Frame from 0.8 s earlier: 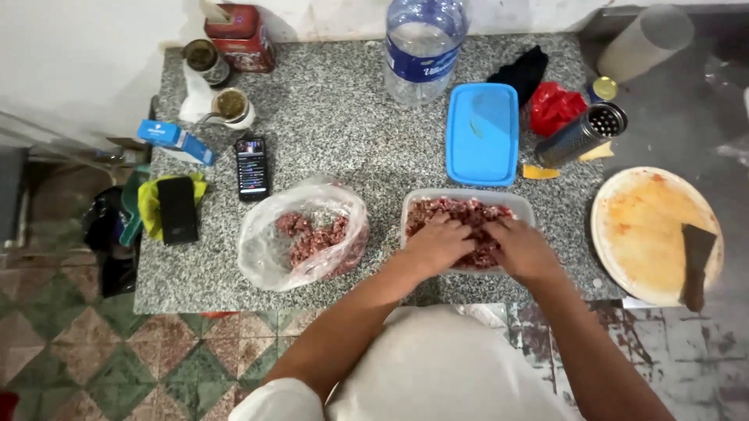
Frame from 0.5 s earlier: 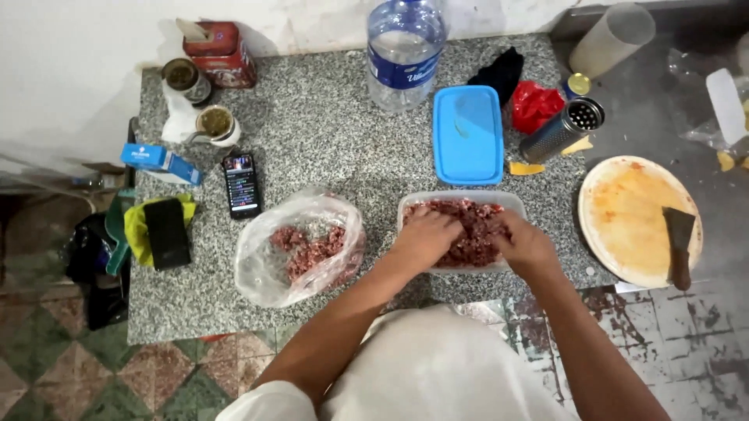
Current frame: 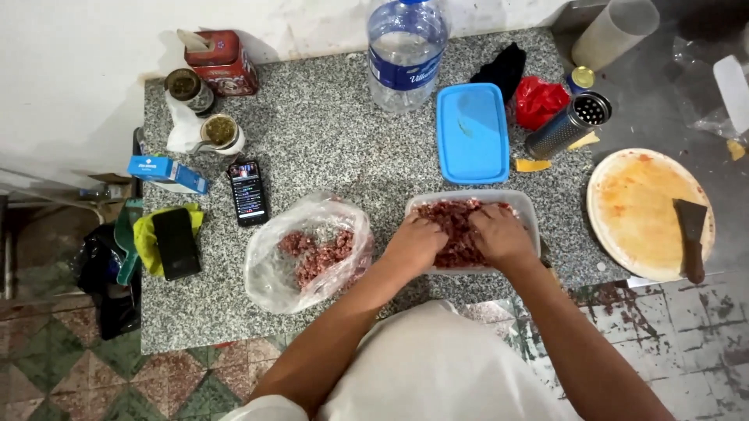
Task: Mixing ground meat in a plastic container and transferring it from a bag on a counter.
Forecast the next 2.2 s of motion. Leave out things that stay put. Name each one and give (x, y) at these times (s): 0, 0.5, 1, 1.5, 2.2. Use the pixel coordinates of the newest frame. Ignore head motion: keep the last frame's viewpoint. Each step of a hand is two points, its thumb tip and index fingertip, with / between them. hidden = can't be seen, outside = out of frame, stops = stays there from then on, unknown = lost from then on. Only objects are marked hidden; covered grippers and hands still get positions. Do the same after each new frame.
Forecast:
left hand: (444, 241)/(442, 245) (450, 245)/(454, 235) (446, 247)/(447, 248) (445, 246)/(458, 235) (404, 249)/(410, 251)
right hand: (477, 237)/(474, 221) (483, 235)/(476, 220) (479, 259)/(482, 252) (504, 241)/(491, 216) (441, 243)/(433, 224)

